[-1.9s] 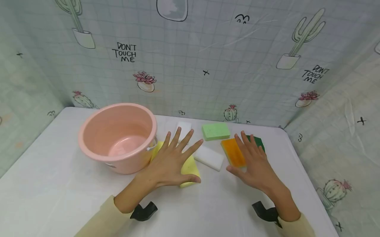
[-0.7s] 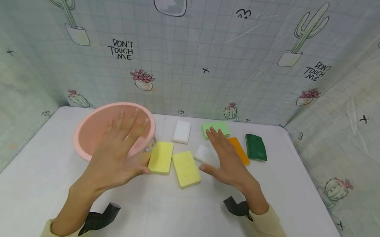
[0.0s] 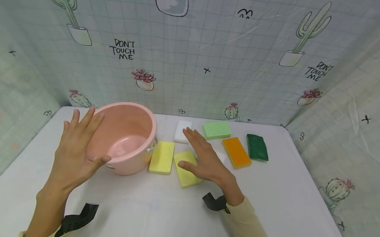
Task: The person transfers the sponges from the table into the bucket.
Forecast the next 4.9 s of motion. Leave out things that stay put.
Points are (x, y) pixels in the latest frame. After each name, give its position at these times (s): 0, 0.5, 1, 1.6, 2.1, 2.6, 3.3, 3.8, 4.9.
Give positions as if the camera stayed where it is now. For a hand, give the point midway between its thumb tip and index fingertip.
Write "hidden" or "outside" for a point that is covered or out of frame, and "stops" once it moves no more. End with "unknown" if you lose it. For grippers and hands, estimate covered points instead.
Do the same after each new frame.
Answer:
yellow sponge: (162, 157) (162, 157) (162, 157) (162, 157) (162, 157) (162, 157) (169, 147) (173, 135) (127, 128)
left hand: (105, 136) (89, 129) (89, 131) (91, 133) (91, 134) (91, 134) (89, 133) stops
right hand: (180, 146) (166, 148) (163, 156) (163, 158) (164, 159) (166, 157) (175, 149) (180, 138) (136, 127)

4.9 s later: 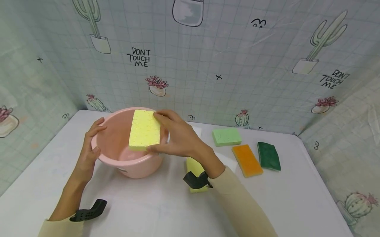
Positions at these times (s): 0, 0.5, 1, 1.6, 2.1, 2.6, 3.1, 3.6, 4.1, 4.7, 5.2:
yellow sponge: (145, 130) (130, 131) (127, 136) (125, 135) (125, 134) (133, 150) stops
right hand: (150, 130) (134, 131) (129, 137) (127, 135) (127, 134) (128, 136) (135, 130) (165, 131) (189, 150) (200, 163) (201, 166)

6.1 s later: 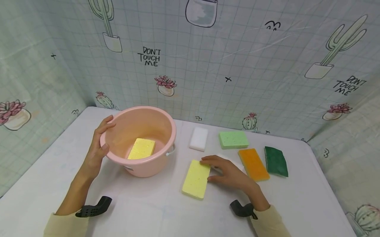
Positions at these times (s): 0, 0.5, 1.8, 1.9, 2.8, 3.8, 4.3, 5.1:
yellow sponge: (197, 179) (190, 183) (191, 177) (192, 174) (174, 143) (141, 135) (138, 141) (134, 143)
right hand: (202, 172) (197, 177) (201, 172) (203, 170) (189, 138) (151, 126) (143, 131) (140, 129)

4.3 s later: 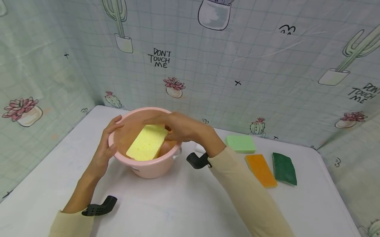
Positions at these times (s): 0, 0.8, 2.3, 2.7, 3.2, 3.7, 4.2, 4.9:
right hand: (152, 133) (148, 130) (146, 136) (146, 129) (170, 125) (194, 130) (224, 139) (258, 154)

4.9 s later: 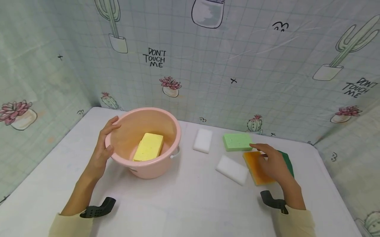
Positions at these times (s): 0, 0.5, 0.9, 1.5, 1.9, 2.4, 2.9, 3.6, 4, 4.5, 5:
orange sponge: (258, 169) (258, 169) (258, 169) (259, 168) (258, 169) (253, 172) (252, 172) (251, 175) (252, 177) (256, 170) (239, 158)
right hand: (255, 151) (259, 155) (259, 157) (260, 159) (259, 162) (256, 168) (253, 168) (251, 171) (252, 172) (258, 165) (241, 153)

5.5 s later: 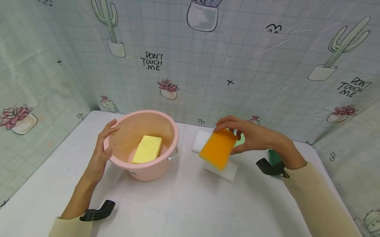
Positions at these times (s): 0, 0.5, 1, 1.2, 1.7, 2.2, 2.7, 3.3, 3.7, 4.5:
orange sponge: (218, 149) (201, 141) (174, 134) (164, 134) (149, 133) (142, 140) (139, 146) (140, 147) (145, 150) (145, 150)
right hand: (222, 143) (204, 136) (177, 128) (167, 128) (152, 128) (143, 135) (140, 142) (140, 143) (145, 138) (158, 131)

